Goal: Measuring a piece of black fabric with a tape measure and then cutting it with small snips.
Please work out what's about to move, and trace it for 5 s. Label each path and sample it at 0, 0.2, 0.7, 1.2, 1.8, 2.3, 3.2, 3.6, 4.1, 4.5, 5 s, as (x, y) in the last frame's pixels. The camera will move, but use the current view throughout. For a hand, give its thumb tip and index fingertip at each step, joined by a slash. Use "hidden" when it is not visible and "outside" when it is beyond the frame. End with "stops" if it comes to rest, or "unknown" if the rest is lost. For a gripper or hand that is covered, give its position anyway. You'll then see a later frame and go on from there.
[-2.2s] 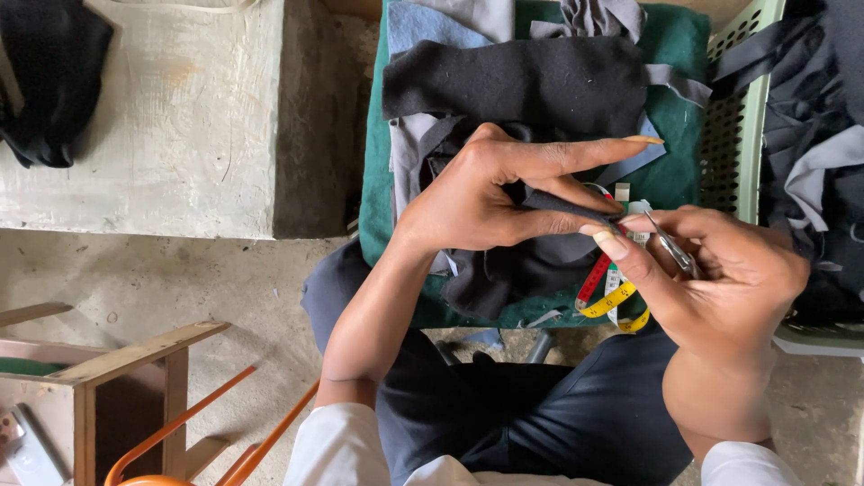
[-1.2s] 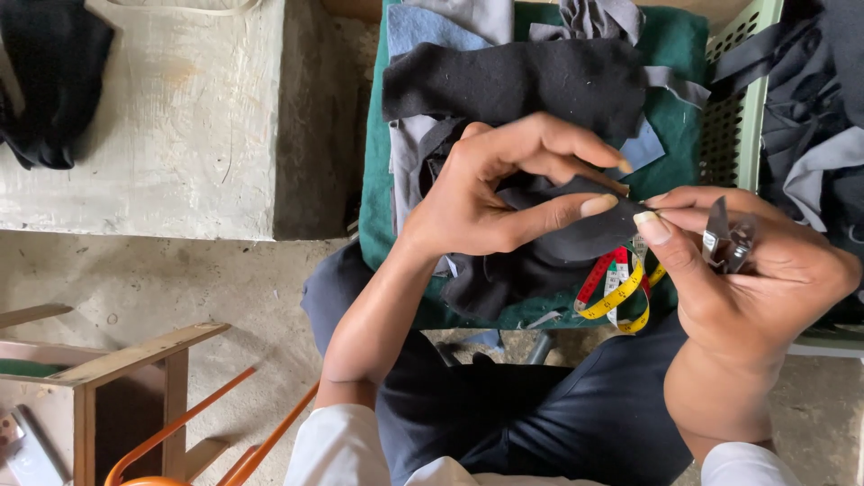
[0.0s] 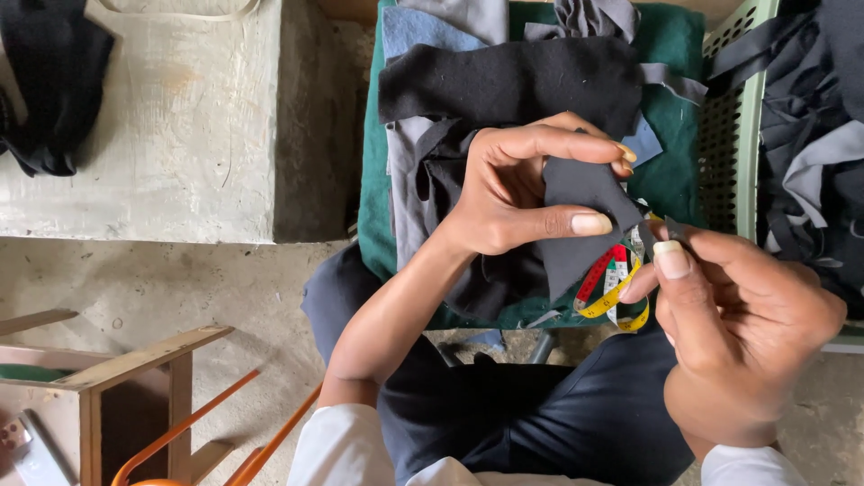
small black fabric piece: (583, 209) (584, 213) (585, 221) (578, 219) (571, 217) (564, 229) (566, 235) (561, 235) (556, 236) stops
small metal thread snips: (667, 240) (671, 245) (674, 248) (661, 243) (655, 261) (652, 271) (648, 272) (643, 270) stops
left hand: (605, 226)/(615, 155) (611, 234)/(622, 160) (622, 256)/(643, 199) (621, 254)/(651, 179) (608, 234)/(642, 165) (602, 242)/(640, 193) (601, 256)/(638, 202) (593, 253)/(628, 200) (592, 266)/(629, 212) (591, 264)/(626, 219) (594, 266)/(631, 221)
right hand: (666, 240)/(649, 240) (665, 238)/(649, 238) (665, 241)/(656, 267) (659, 240)/(647, 281) (669, 233)/(665, 293) (667, 236)/(676, 318) (655, 237)/(696, 321) (651, 238)/(713, 322) (644, 251)/(695, 318) (642, 250)/(696, 318) (634, 247)/(689, 313)

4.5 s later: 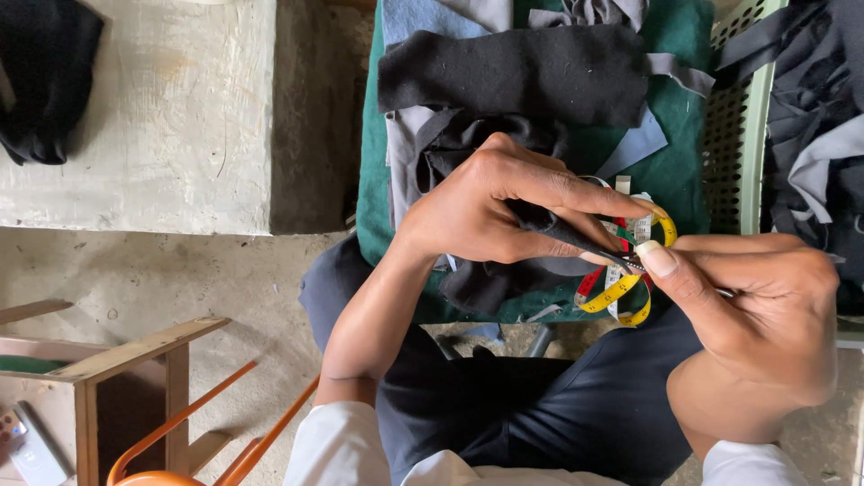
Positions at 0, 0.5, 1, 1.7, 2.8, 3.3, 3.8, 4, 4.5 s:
small metal thread snips: (648, 269) (646, 269) (646, 265) (641, 262) (639, 260) (637, 256) (633, 249) stops
left hand: (600, 262)/(638, 216) (603, 265)/(644, 219) (603, 257)/(641, 215) (597, 257)/(641, 211) (601, 253)/(643, 194) (600, 251)/(643, 193) (600, 248)/(649, 186) stops
right hand: (652, 247)/(705, 318) (644, 245)/(699, 313) (649, 244)/(670, 300) (634, 241)/(696, 298) (633, 239)/(656, 291) (627, 234)/(678, 299) (630, 225)/(654, 291) (633, 222)/(656, 294) (632, 217)/(650, 292)

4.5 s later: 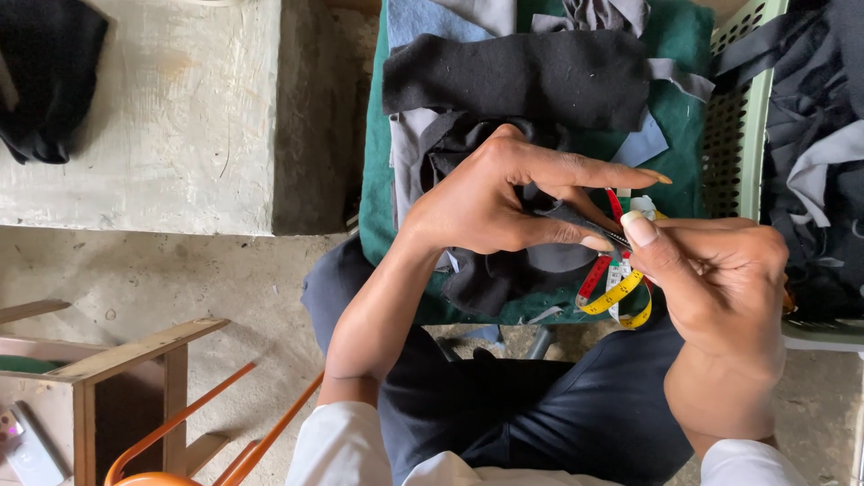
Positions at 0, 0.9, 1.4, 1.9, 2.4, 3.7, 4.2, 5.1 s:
small black fabric piece: (564, 236) (561, 235) (559, 240) (567, 233) (593, 231) (588, 257) stops
small metal thread snips: (635, 246) (635, 248) (633, 248) (641, 238) (675, 254) (651, 278) stops
left hand: (609, 244)/(650, 186) (604, 239)/(648, 164) (602, 245)/(650, 165) (612, 247)/(651, 145) (612, 212)/(615, 196) (584, 244)/(621, 237) (585, 246)/(616, 235) (584, 248)/(612, 233)
right hand: (635, 217)/(653, 292) (636, 219)/(664, 292) (630, 222)/(656, 291) (646, 209)/(641, 263) (693, 219)/(721, 302) (666, 250)/(677, 332) (667, 245)/(665, 316) (669, 247)/(696, 338)

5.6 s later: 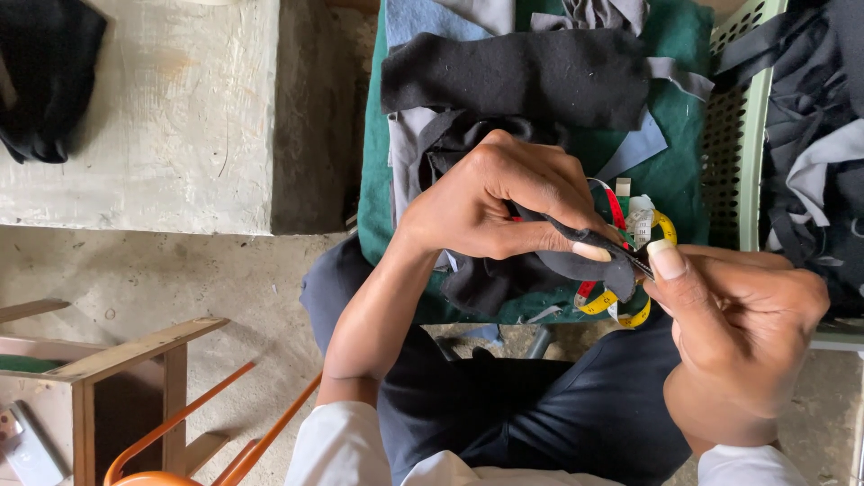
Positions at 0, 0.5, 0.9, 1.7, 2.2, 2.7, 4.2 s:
small metal thread snips: (647, 270) (644, 270) (642, 267) (640, 267) (638, 267) (639, 266) (633, 257)
right hand: (663, 241)/(702, 336) (658, 242)/(683, 322) (653, 242)/(684, 319) (653, 244)/(663, 303) (653, 246)/(639, 279) (651, 244)/(640, 273) (646, 231)/(644, 294)

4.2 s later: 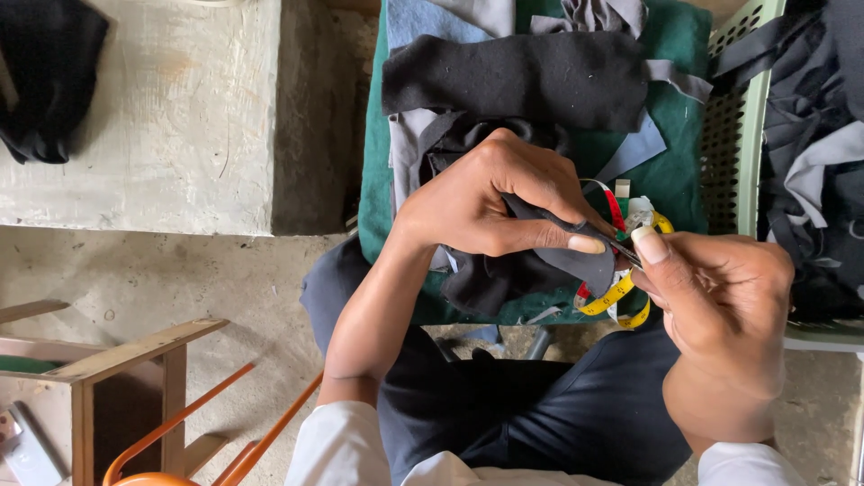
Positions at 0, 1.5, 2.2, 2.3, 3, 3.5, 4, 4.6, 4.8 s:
right hand: (645, 232)/(644, 294) (646, 237)/(633, 268) (641, 238)/(631, 272) (641, 238)/(628, 266) (641, 237)/(631, 271) (639, 231)/(660, 297) (641, 231)/(660, 292) (647, 231)/(654, 291) (645, 232)/(640, 278)

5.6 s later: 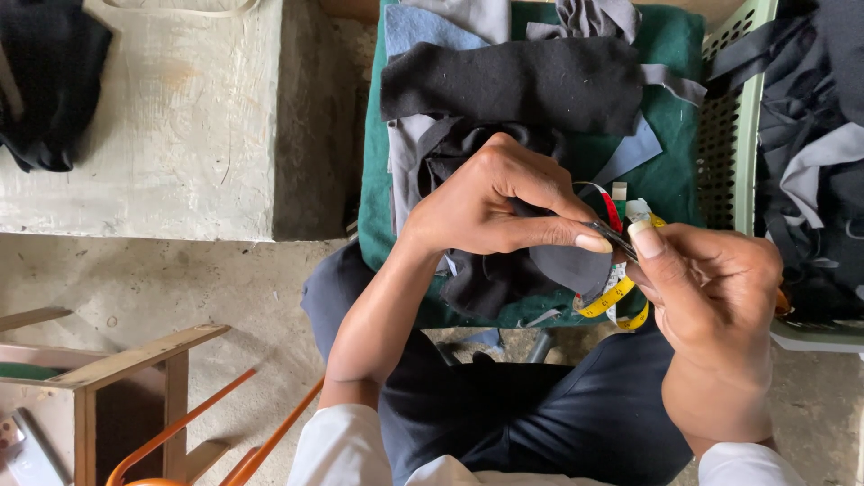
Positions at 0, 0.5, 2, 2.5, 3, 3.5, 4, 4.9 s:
small black fabric piece: (572, 257) (574, 256) (579, 243) (580, 243) (589, 215) (576, 220) (582, 204) (576, 200)
small metal thread snips: (628, 248) (627, 243) (644, 226) (643, 224) (716, 215) (729, 173) (717, 189) (740, 190)
left hand: (592, 248)/(606, 240) (593, 247)/(607, 238) (597, 218)/(608, 211) (601, 222)/(610, 215) (598, 177)/(602, 186) (600, 161)/(603, 171) (588, 136)/(598, 133) (579, 130)/(593, 127)
right hand: (635, 232)/(646, 285) (637, 226)/(651, 292) (661, 207)/(692, 273) (655, 201)/(679, 270) (646, 226)/(679, 233) (660, 198)/(690, 194) (619, 202)/(673, 212) (638, 189)/(678, 216)

